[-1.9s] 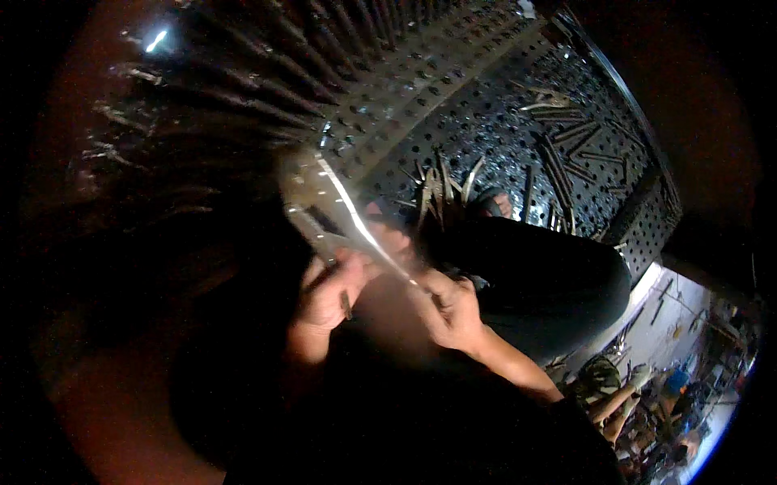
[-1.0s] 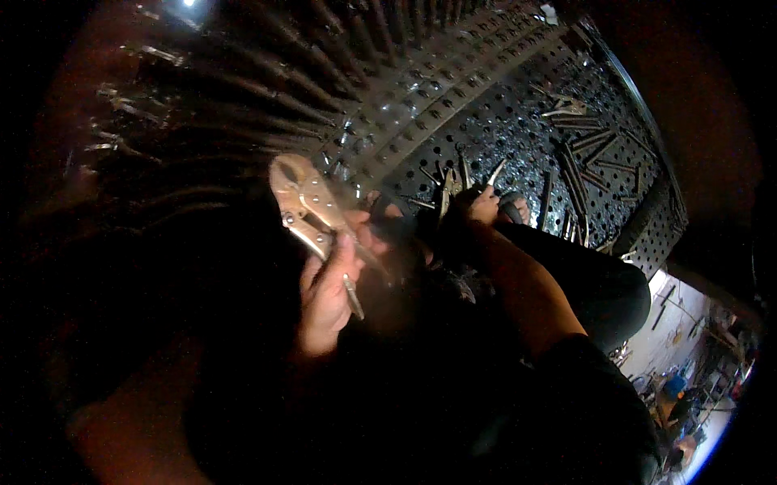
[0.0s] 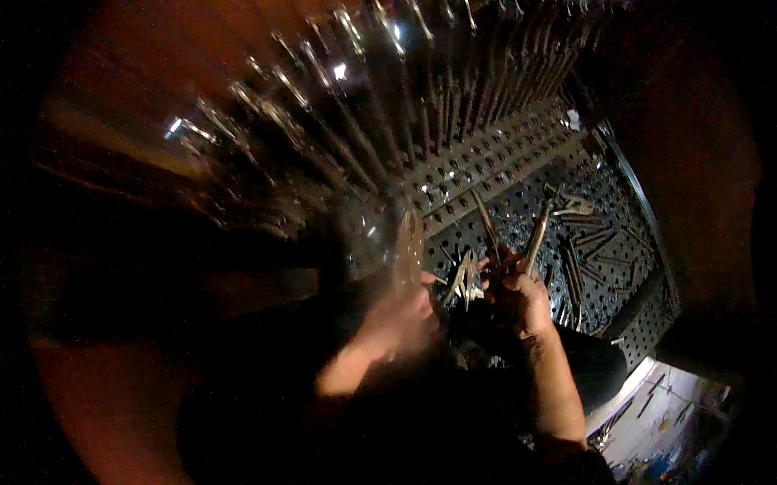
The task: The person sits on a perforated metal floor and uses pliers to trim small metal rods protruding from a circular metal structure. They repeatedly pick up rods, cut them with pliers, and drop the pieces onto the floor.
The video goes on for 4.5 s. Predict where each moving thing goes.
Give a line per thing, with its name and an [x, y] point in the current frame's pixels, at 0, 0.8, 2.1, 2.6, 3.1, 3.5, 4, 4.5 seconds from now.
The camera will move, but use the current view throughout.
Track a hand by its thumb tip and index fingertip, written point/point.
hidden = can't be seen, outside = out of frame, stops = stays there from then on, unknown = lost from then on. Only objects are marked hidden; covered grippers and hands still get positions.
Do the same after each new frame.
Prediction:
silver locking pliers: [409, 255] [391, 283] [381, 236] [395, 236] [413, 240] [422, 238] [429, 230] [425, 225]
dull steel locking pliers: [515, 252] [480, 278] hidden hidden hidden hidden hidden hidden
left hand: [421, 292]/[430, 282] [422, 315]/[428, 287] [429, 272]/[427, 272] [440, 255]/[425, 242] [450, 259]/[431, 245] [378, 232]/[361, 180] [314, 130]/[293, 106] [328, 101]/[304, 73]
right hand: [510, 280]/[498, 249] [510, 298]/[480, 251] [454, 268]/[451, 247] [397, 280]/[397, 233] [407, 281]/[404, 240] [420, 281]/[417, 235] [421, 279]/[419, 235] [427, 279]/[419, 235]

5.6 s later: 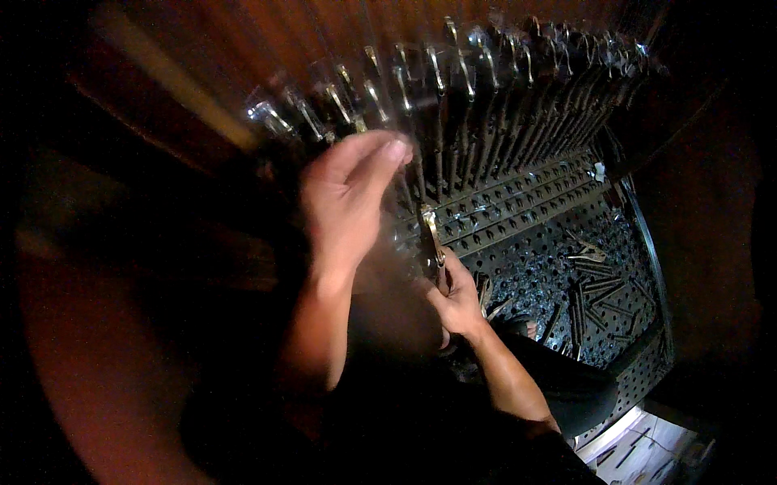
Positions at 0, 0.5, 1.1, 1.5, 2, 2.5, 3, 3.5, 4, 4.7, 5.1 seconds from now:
silver locking pliers: [433, 242] [423, 226] [428, 226] [431, 225] [429, 225] [431, 226] [438, 224] [420, 215] [418, 214] [394, 179] [377, 132]
left hand: [396, 147]/[397, 136] [399, 165]/[403, 152] [413, 174]/[415, 162] [412, 171]/[415, 163] [415, 174]/[418, 165] [419, 176]/[421, 168] [466, 264]/[435, 211] [450, 245]/[432, 219] [448, 235]/[430, 217] [442, 211]/[436, 202] [433, 189]/[412, 162]
right hand: [423, 282]/[427, 248] [419, 269]/[424, 235] [415, 265]/[421, 233] [416, 264]/[420, 236] [418, 262]/[424, 234] [420, 260]/[425, 242] [418, 264]/[424, 221] [415, 253]/[418, 214] [404, 248]/[416, 206] [474, 253]/[473, 247] [437, 333]/[435, 341]

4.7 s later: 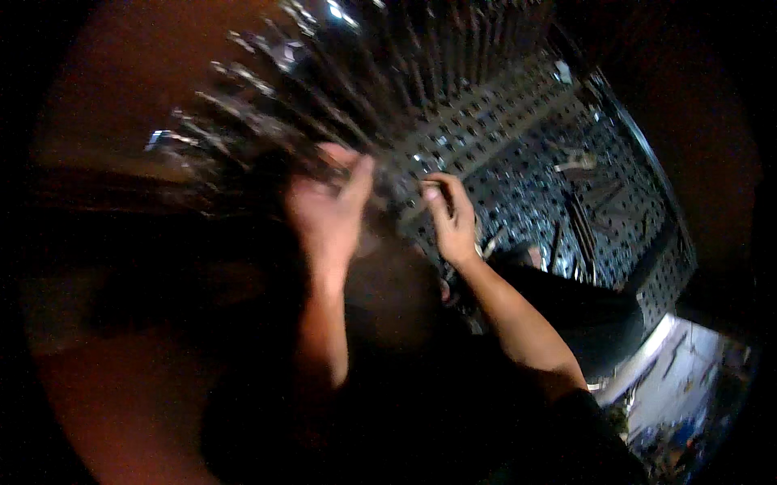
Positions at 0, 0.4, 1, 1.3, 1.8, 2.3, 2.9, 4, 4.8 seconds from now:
silver locking pliers: [297, 148] [310, 118] [290, 101] [262, 99] [259, 75] stops
dull steel locking pliers: hidden [484, 254] [485, 248] [481, 248] [477, 249] [435, 266] [376, 300] [358, 256] [387, 237]
left hand: [363, 162]/[353, 155] [348, 141]/[320, 122] [333, 132]/[314, 116] [328, 142]/[313, 133] [341, 163]/[306, 142] [399, 265]/[386, 224] [394, 271]/[374, 238] [362, 267]/[389, 248] [391, 270]/[422, 253]
right hand: [431, 194]/[430, 187] [434, 286]/[436, 294] [465, 264]/[479, 253] [459, 264]/[482, 250] [459, 257]/[487, 251] [436, 256]/[428, 264] [381, 307]/[376, 300] [456, 278]/[436, 283] [441, 290]/[447, 296]

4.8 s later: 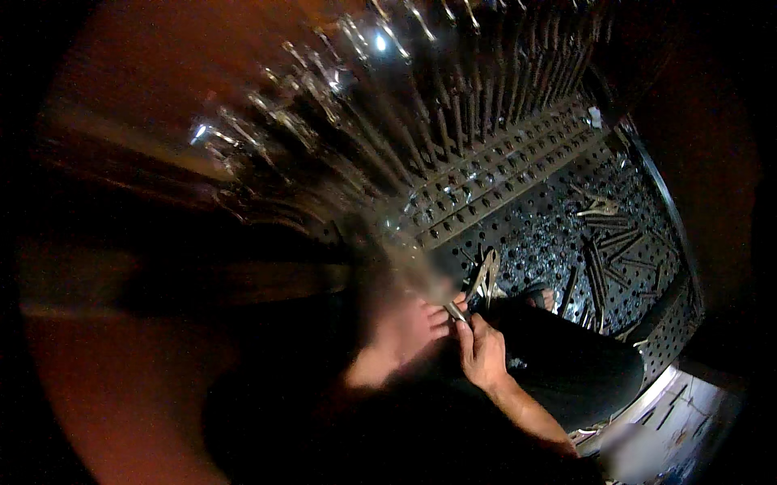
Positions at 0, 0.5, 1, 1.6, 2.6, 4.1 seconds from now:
dull steel locking pliers: [415, 269] [412, 274] [389, 294] [401, 274] [401, 264] [411, 276]
left hand: [415, 301]/[445, 288] [432, 295]/[444, 289] [382, 284]/[407, 303] [411, 273]/[420, 298] [393, 284]/[401, 277] [382, 286]/[401, 290]
right hand: [459, 324]/[464, 331] [449, 337]/[454, 338] [419, 357]/[422, 344] [425, 335]/[434, 331] [395, 352]/[400, 341] [407, 370]/[413, 336]

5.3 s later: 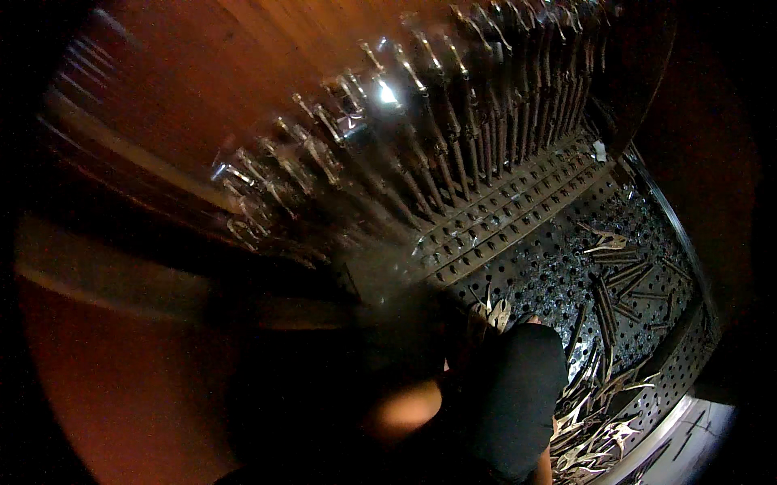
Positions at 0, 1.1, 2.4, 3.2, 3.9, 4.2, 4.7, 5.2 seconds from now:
shiny silver locking pliers: hidden [528, 281] [382, 269] [413, 277] [443, 259] [440, 261] [449, 263] [431, 274]
left hand: [468, 346]/[471, 332] [527, 300]/[514, 240] [366, 266]/[411, 245] [424, 292]/[452, 312] [455, 313]/[465, 326] [462, 322]/[463, 322] [457, 348]/[461, 335] [451, 306]/[467, 322]
right hand: [550, 419]/[548, 417] [707, 292]/[697, 276] [512, 315]/[483, 352] [466, 358]/[473, 356] [489, 343]/[498, 351] [468, 356]/[480, 362] [508, 348]/[500, 368] [483, 358]/[475, 375]

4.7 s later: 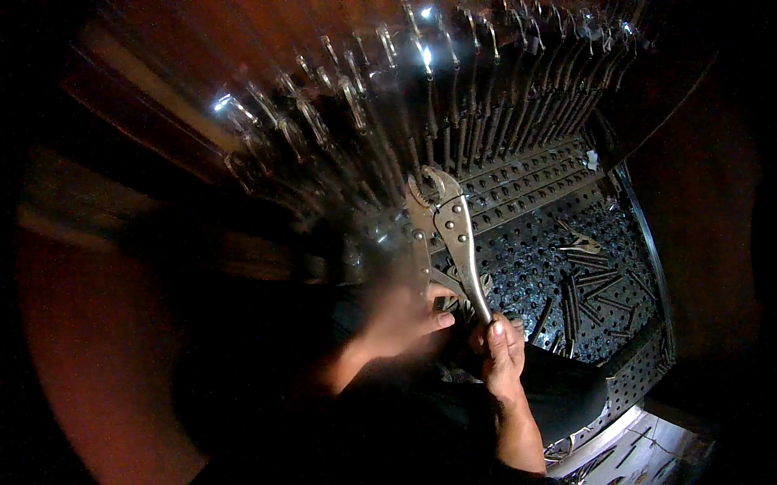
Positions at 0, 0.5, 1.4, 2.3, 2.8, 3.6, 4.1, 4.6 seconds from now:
shiny silver locking pliers: [447, 233] [432, 241] [434, 243] [449, 246] [431, 243] [417, 176] [428, 172] [420, 174]
left hand: [444, 318]/[449, 305] [451, 274]/[463, 293] [445, 307]/[442, 295] [439, 295]/[472, 272] [450, 262]/[462, 248] [399, 156]/[379, 127] [386, 131]/[363, 100] [384, 114]/[369, 78]
right hand: [496, 324]/[483, 343] [472, 330]/[458, 347] [443, 336]/[438, 338] [483, 332]/[471, 358] [418, 344]/[468, 258] [419, 243]/[427, 175] [420, 237]/[430, 173] [423, 235]/[412, 182]

